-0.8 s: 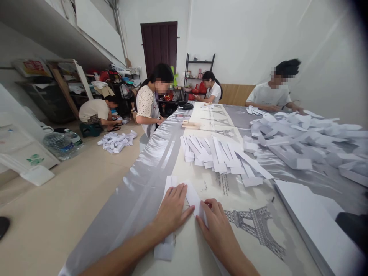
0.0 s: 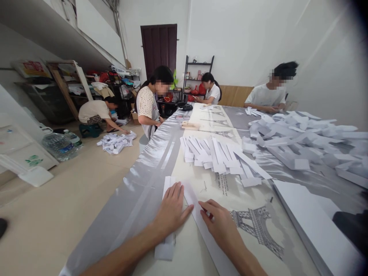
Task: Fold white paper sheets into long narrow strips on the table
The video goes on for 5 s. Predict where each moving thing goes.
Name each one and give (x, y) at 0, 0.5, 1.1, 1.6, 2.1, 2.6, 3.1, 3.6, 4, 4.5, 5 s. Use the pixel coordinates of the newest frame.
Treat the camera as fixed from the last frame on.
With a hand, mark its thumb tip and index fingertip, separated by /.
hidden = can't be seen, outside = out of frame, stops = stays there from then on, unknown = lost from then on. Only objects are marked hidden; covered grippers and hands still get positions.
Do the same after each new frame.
white paper sheet: (204, 225) (202, 226) (199, 229) (199, 230) (200, 230) (200, 228) (199, 230) (198, 230) stops
left hand: (193, 205)/(186, 187) (191, 206)/(185, 186) (189, 207)/(186, 186) (186, 204)/(183, 184) (184, 202)/(188, 190) (188, 201)/(188, 188) (188, 202)/(188, 188) (187, 206)/(187, 187) (187, 206)/(186, 187) (188, 207)/(186, 188) (189, 208)/(185, 187)
right hand: (206, 210)/(197, 205) (201, 212)/(193, 207) (194, 209)/(187, 201) (187, 213)/(183, 196) (187, 213)/(183, 196) (196, 206)/(187, 193) (195, 208)/(188, 192) (194, 211)/(185, 200) (193, 213)/(183, 199) (194, 213)/(183, 200) (193, 213)/(184, 197)

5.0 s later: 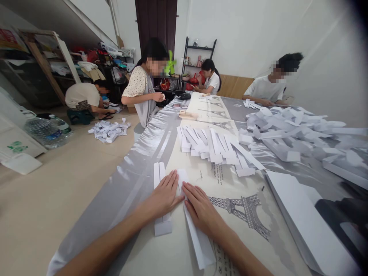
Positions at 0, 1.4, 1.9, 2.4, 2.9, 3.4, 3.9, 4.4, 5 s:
left hand: (184, 197)/(181, 176) (185, 199)/(187, 178) (187, 203)/(186, 178) (188, 206)/(186, 178) (186, 207)/(186, 179) (193, 202)/(187, 176) (186, 189)/(184, 173) (189, 193)/(185, 172) (191, 200)/(185, 171)
right hand: (188, 201)/(180, 185) (193, 218)/(184, 198) (193, 219)/(183, 198) (196, 229)/(186, 206) outside/(195, 239) outside/(197, 262) outside/(195, 265) (189, 187)/(181, 177) (195, 193)/(184, 184)

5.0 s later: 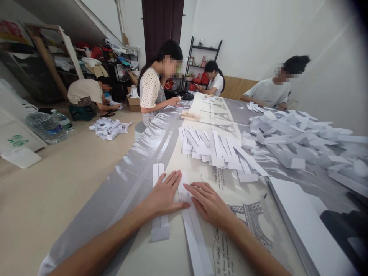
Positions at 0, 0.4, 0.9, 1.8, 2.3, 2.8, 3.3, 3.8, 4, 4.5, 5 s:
white paper sheet: (191, 220) (192, 222) (191, 220) (199, 226) (202, 226) (204, 223) (195, 221) (194, 230) (197, 228) stops
left hand: (191, 206)/(185, 174) (190, 208)/(185, 175) (187, 209)/(185, 175) (182, 191)/(188, 180) (189, 189)/(188, 191) (183, 179)/(178, 190) (164, 164)/(177, 177) (185, 197)/(191, 186) (187, 204)/(192, 195) (194, 213)/(191, 195) (196, 213)/(192, 191)
right hand: (195, 198)/(184, 188) (195, 206)/(187, 207) (201, 232)/(197, 239) (195, 206)/(194, 186) (195, 200)/(192, 194) (193, 210)/(199, 219) (211, 200)/(199, 207) (203, 202)/(189, 212) (205, 199)/(190, 207) (198, 198)/(200, 183) (199, 197)/(195, 187)

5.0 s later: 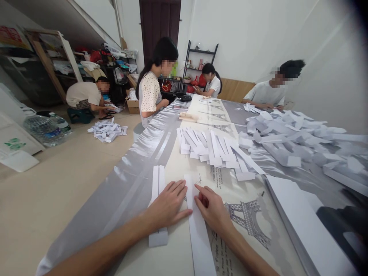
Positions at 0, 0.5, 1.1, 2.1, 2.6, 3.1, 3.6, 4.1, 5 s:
left hand: (194, 211)/(190, 190) (195, 215)/(193, 194) (183, 196)/(187, 184) (184, 194)/(190, 183) (186, 192)/(192, 181) (188, 196)/(191, 183) (187, 195)/(190, 184) (191, 200)/(192, 184) (198, 210)/(193, 183)
right hand: (196, 195)/(193, 186) (190, 201)/(184, 184) (189, 206)/(184, 185) (188, 206)/(185, 184) (188, 207)/(185, 186) (190, 208)/(185, 190) (192, 221)/(186, 197) (196, 249)/(195, 220) outside/(199, 251)

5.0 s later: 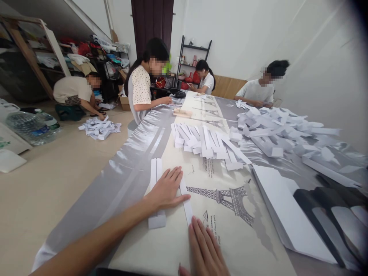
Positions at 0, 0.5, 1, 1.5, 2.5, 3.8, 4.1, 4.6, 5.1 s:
white paper sheet: (188, 211) (189, 214) (189, 209) (189, 194) (183, 192) (182, 186) (180, 185) (181, 187) (185, 182)
left hand: (190, 196)/(186, 173) (191, 197)/(185, 174) (190, 195)/(182, 175) (179, 186)/(180, 190) (179, 191)/(175, 195) (166, 179)/(163, 187) (165, 176)/(163, 184) (168, 179)/(166, 188) (163, 173)/(163, 180)

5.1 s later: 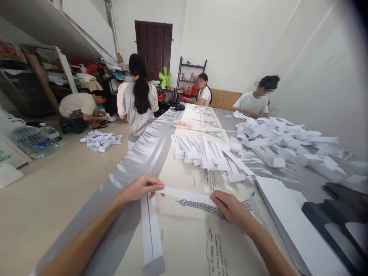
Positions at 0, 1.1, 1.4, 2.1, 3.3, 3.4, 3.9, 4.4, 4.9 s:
white paper sheet: (187, 196) (177, 188) (179, 194) (176, 199) (187, 199) (188, 201) (179, 210) (179, 211) (178, 206)
folded white paper strip: (150, 224) (150, 224) (150, 224) (150, 224) (160, 215) (162, 209) (166, 206) stops
left hand: (164, 187)/(164, 194) (173, 183)/(176, 185) (173, 183)/(171, 189) (173, 179)/(172, 188) (168, 192)/(171, 185) (172, 192)/(174, 181) (177, 192)/(178, 180) stops
right hand: (213, 196)/(218, 208) (195, 202)/(189, 201) (191, 209)/(193, 210) (185, 221)/(179, 213) (192, 217)/(189, 212) (191, 219)/(188, 215) (190, 271)/(174, 232) (184, 248)/(182, 253) (179, 245)/(173, 248)

